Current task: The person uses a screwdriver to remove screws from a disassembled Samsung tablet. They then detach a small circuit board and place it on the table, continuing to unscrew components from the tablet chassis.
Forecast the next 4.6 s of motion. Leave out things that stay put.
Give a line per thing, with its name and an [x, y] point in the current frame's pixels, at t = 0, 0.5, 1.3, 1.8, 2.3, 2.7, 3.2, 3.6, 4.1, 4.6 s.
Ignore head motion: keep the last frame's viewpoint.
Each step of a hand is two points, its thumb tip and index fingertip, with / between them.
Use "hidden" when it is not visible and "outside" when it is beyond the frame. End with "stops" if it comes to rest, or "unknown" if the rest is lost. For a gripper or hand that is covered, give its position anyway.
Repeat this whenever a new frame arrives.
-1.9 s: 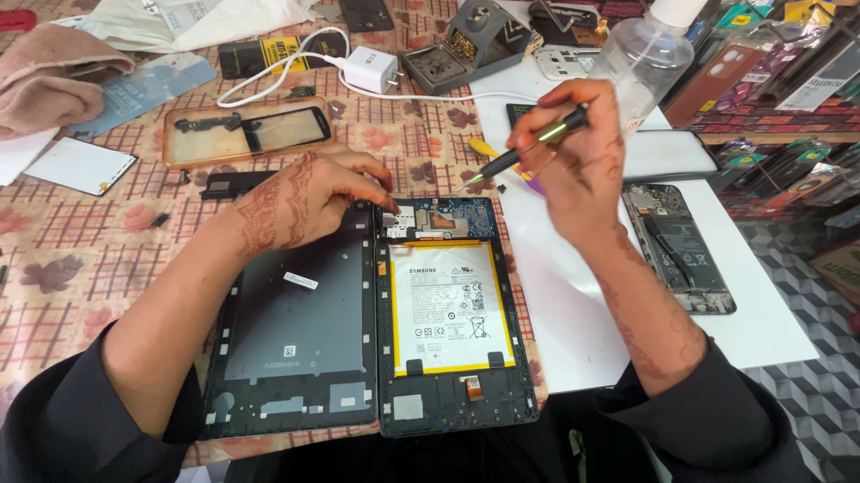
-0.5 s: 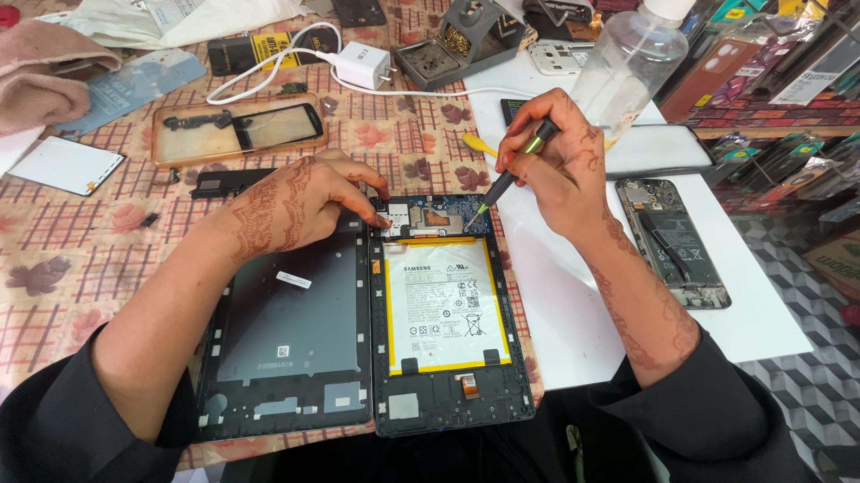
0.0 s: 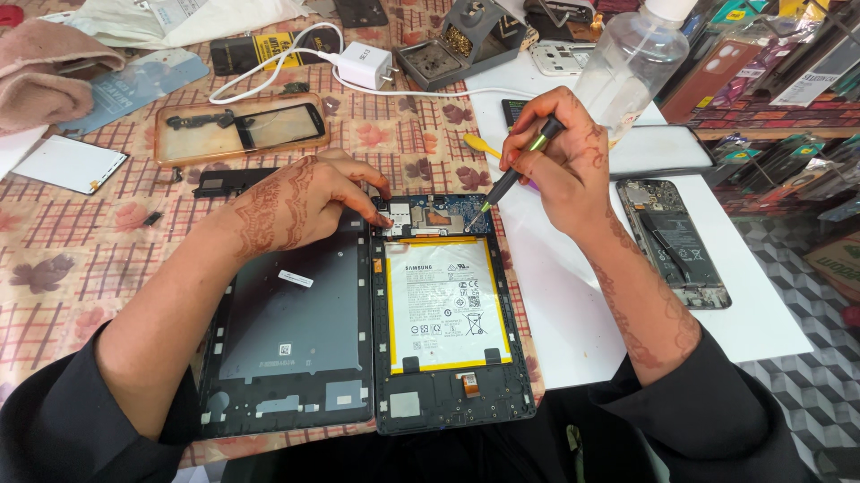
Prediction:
black and green precision screwdriver: [516, 169] [520, 167] [519, 169] [519, 170] [519, 170] [505, 162] [498, 173] [496, 174] [504, 173] [498, 167]
left hand: [339, 205]/[394, 223] [339, 206]/[394, 225] [341, 204]/[394, 223] [344, 204]/[394, 223] [342, 204]/[395, 223] [342, 204]/[395, 223] [340, 205]/[395, 225] [339, 205]/[394, 225] [337, 207]/[395, 224] [358, 187]/[378, 169]
right hand: [518, 153]/[524, 125] [522, 151]/[526, 124] [522, 155]/[528, 128] [523, 156]/[528, 128] [521, 157]/[527, 131] [489, 170]/[516, 116] [499, 186]/[523, 125] [497, 195]/[527, 138] [472, 198]/[536, 127] [487, 189]/[534, 123]

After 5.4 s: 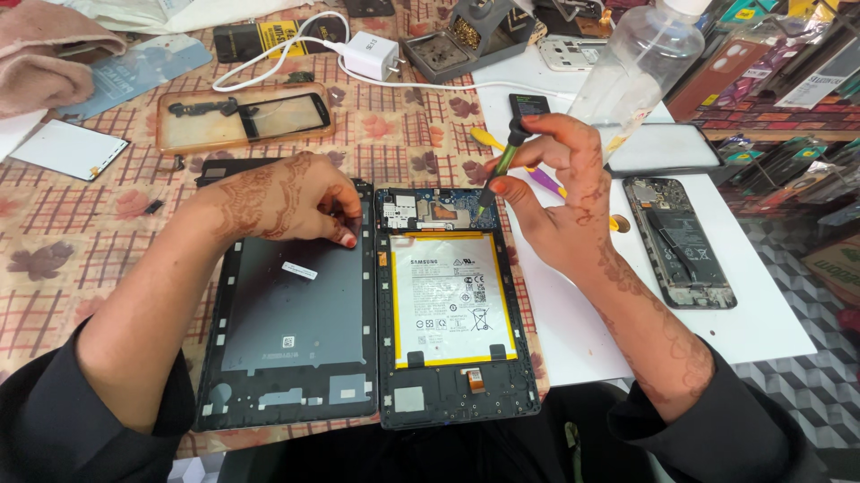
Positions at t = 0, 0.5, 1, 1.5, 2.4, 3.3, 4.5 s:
black and green precision screwdriver: [500, 166] [508, 169] [502, 162] [500, 164] [499, 168] [422, 215] [407, 232]
left hand: [349, 248]/[351, 233] [329, 173]/[324, 157] [293, 186]/[289, 154] [299, 163]/[298, 139] [323, 182]/[324, 163] [338, 200]/[335, 177] [337, 214]/[334, 179]
right hand: [491, 182]/[530, 123] [489, 180]/[540, 127] [499, 170]/[540, 115] [506, 180]/[531, 125] [479, 186]/[527, 120] [443, 222]/[473, 173] [430, 240]/[446, 221]

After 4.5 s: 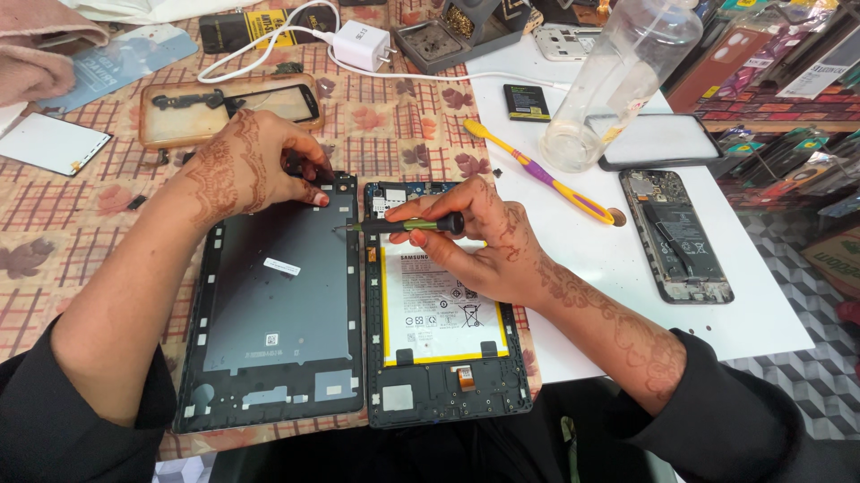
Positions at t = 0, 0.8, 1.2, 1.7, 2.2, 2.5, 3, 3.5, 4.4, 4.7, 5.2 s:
black and green precision screwdriver: [400, 227] [522, 150] [543, 150] [546, 151] [546, 151] [545, 151] [542, 153] [543, 154] [547, 152] [550, 151] [541, 153]
left hand: [330, 209]/[327, 173] [335, 209]/[334, 175] [335, 212]/[329, 177] [331, 211]/[324, 177] [331, 211]/[328, 177] [331, 211]/[324, 178] [422, 230]/[444, 190] [460, 239]/[467, 190] [458, 239]/[464, 192] stops
right hand: [423, 235]/[440, 216] [541, 136]/[560, 118] [569, 133]/[579, 96] [567, 136]/[578, 97] [568, 137]/[579, 99] [568, 138]/[578, 99] [563, 133]/[574, 100] [566, 130]/[578, 101] [569, 134]/[578, 105] [571, 133]/[583, 105] [560, 136]/[569, 103]

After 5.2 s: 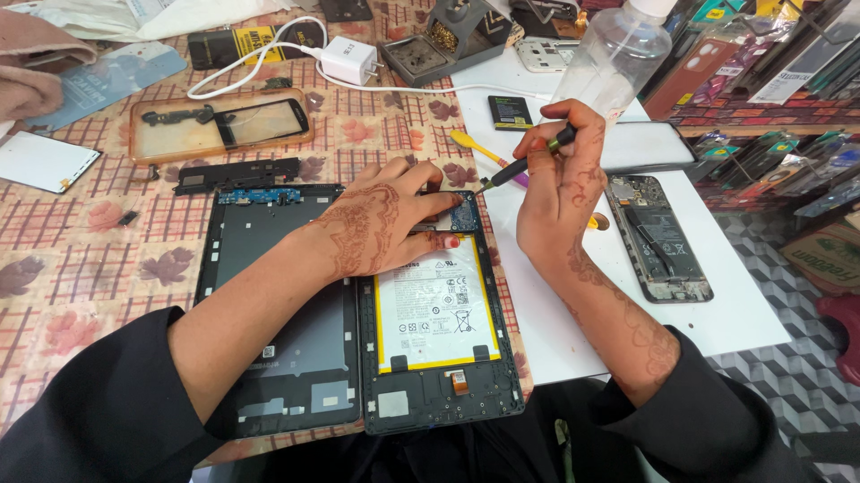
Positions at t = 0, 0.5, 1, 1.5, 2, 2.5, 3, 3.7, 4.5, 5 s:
black and green precision screwdriver: [527, 161] [521, 150] [492, 147] [507, 141] [503, 137] [508, 138] [507, 142] [506, 145] [499, 139] [499, 141]
left hand: [452, 248]/[452, 204] [441, 245]/[448, 206] [433, 246]/[445, 208] [435, 245]/[445, 207] [436, 242]/[443, 207] [402, 226]/[410, 171] [379, 234]/[394, 190] [386, 223]/[386, 186] [385, 221]/[386, 186] [367, 220]/[379, 197]
right hand: [544, 144]/[552, 112] [523, 131]/[560, 92] [476, 155]/[521, 95] [476, 153]/[541, 93] [498, 139]/[539, 96] [510, 147]/[546, 110] [510, 145]/[544, 111] [498, 140]/[546, 105] [496, 152]/[535, 88] [492, 148]/[533, 91]

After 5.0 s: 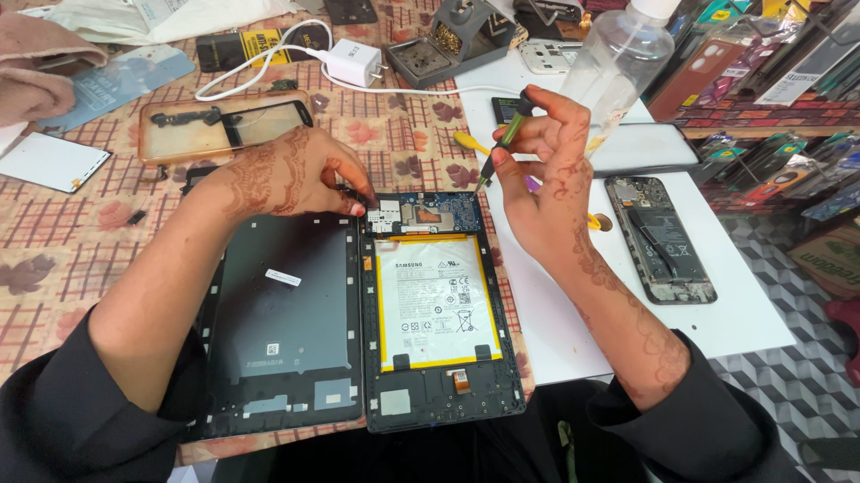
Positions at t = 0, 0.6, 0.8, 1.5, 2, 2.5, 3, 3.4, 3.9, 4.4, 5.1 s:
black and green precision screwdriver: [503, 142] [501, 143] [501, 143] [499, 142] [500, 142] [504, 144] [428, 200] [407, 222] [405, 221] [413, 216] [443, 202]
left hand: [371, 220]/[383, 198] [274, 220]/[264, 178] [284, 225]/[278, 185] [333, 232]/[322, 195] [315, 251]/[302, 202] [328, 238]/[309, 200] [336, 231]/[323, 194] [330, 220]/[327, 188] [330, 220]/[327, 187] [344, 195]/[332, 163] [379, 229]/[361, 193]
right hand: [495, 149]/[537, 92] [486, 152]/[531, 97] [486, 153]/[531, 96] [485, 152]/[529, 92] [485, 153]/[529, 92] [491, 152]/[560, 104] [444, 215]/[475, 206] [426, 243]/[411, 226] [427, 243]/[410, 227] [432, 229]/[422, 217] [464, 198]/[461, 192]

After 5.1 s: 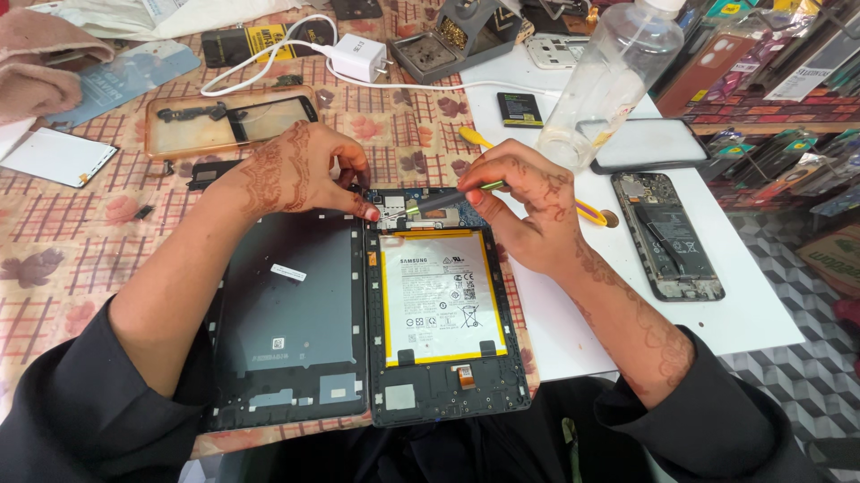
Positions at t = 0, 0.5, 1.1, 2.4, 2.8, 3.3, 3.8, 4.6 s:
black and green precision screwdriver: [447, 199] [444, 203] [442, 202] [410, 205] [398, 172] [372, 171] [382, 178] [377, 179]
left hand: [383, 225]/[366, 189] [384, 226]/[367, 189] [383, 227]/[365, 188] [377, 230]/[359, 193] [377, 229]/[363, 192] [368, 217]/[348, 188] [376, 221]/[368, 187] [376, 218]/[370, 189]
right hand: [468, 194]/[465, 189] [458, 199]/[455, 193] [457, 200]/[452, 192] [428, 204]/[411, 189] [386, 181]/[401, 120] [370, 198]/[371, 119] [375, 200]/[397, 131] [373, 203]/[388, 142]

